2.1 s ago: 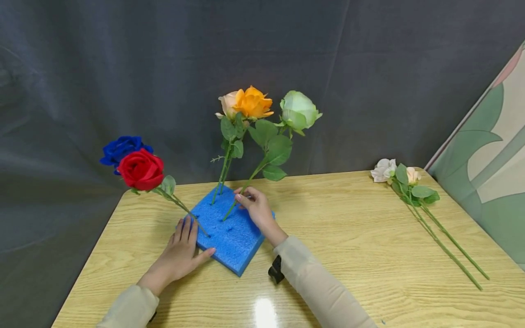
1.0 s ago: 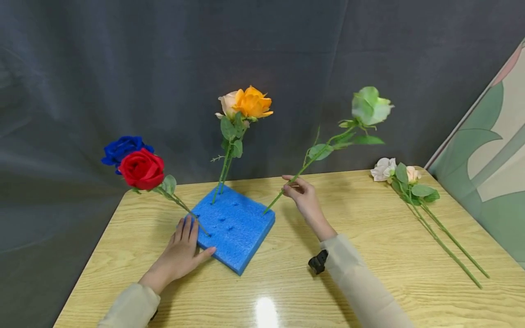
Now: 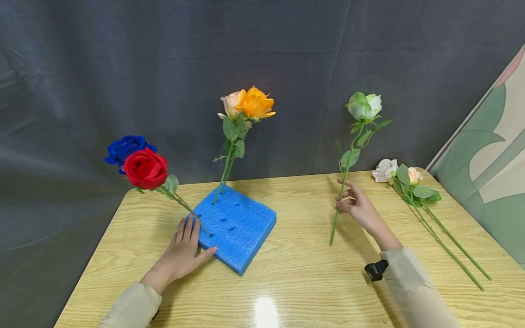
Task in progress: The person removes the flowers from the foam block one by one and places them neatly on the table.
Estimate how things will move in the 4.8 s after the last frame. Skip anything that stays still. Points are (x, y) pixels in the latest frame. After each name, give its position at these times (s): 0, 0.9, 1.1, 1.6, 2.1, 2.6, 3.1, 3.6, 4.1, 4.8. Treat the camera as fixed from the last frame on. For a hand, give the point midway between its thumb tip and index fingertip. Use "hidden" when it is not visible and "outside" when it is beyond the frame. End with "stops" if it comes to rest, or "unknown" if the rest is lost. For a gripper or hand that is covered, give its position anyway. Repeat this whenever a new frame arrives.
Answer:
pale green rose: (350, 159) (381, 174) (382, 181) (387, 195) (389, 208) (390, 212) stops
right hand: (343, 189) (395, 204) (400, 209) (417, 223) (419, 228) (420, 225) (388, 208) (330, 195) (284, 198) (245, 208)

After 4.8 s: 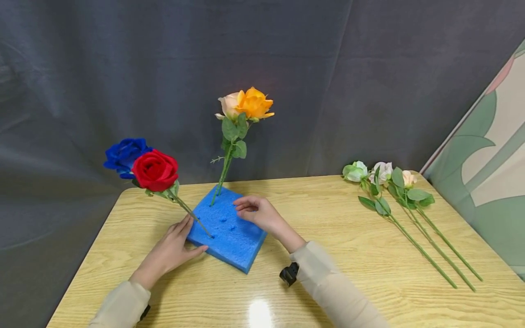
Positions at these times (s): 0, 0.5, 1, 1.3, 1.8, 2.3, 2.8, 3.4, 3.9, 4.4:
blue rose: (162, 193) (162, 193) (162, 193) (177, 205) (182, 201) (200, 183) (232, 176) (248, 175) (248, 174) (252, 173)
left hand: (204, 231) (205, 232) (211, 234) (214, 235) (215, 234) (217, 234) stops
right hand: (242, 209) (229, 221) (223, 229) (220, 230) (220, 229) (225, 225) (235, 220) (240, 218) (242, 216) (245, 214)

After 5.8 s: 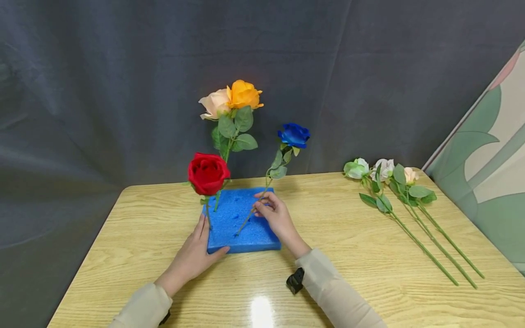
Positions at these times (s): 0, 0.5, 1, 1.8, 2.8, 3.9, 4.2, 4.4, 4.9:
blue rose: (275, 172) (280, 174) (310, 163) (337, 173) (362, 189) (362, 205) stops
right hand: (261, 201) (268, 197) (297, 189) (340, 194) (375, 208) (379, 220) stops

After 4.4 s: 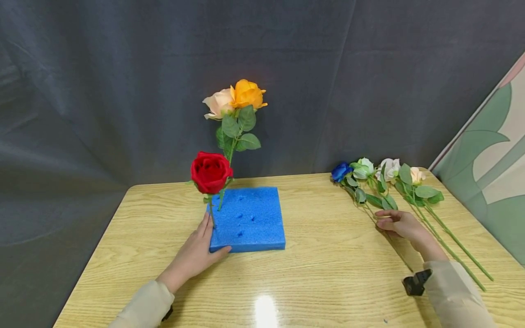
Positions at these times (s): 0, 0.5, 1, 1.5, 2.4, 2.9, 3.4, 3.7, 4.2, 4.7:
red rose: (211, 197) (211, 197) (211, 197) (211, 197) (211, 197) (211, 197) (232, 197) (248, 187) (262, 181) (267, 179)
right hand: (382, 220) (384, 219) (382, 201) (332, 193) (256, 210) (233, 219) (226, 222) (232, 217) (239, 213) (242, 208)

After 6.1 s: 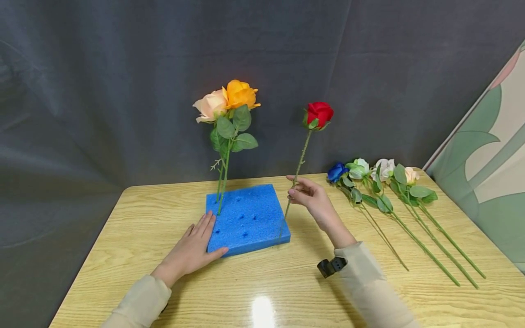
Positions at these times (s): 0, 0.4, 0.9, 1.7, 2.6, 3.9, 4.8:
red rose: (302, 159) (315, 161) (321, 170) (336, 188) (338, 200) (335, 208) (330, 210)
right hand: (294, 183) (310, 185) (324, 191) (343, 204) (347, 213) (344, 218) (346, 211)

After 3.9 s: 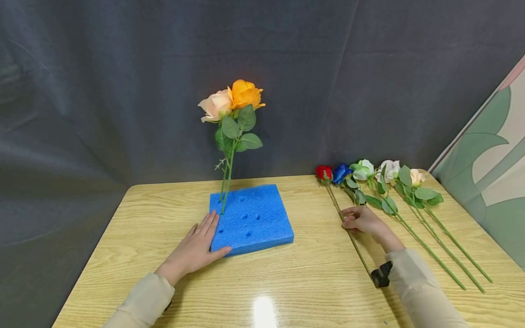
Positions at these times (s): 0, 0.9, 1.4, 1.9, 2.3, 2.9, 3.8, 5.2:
orange rose: (235, 139) (235, 139) (235, 139) (235, 139) (235, 139) (235, 139) (251, 147) (295, 136)
right hand: (348, 219) (350, 212) (318, 188) (269, 181) (248, 184) (236, 186) (238, 188) (292, 179)

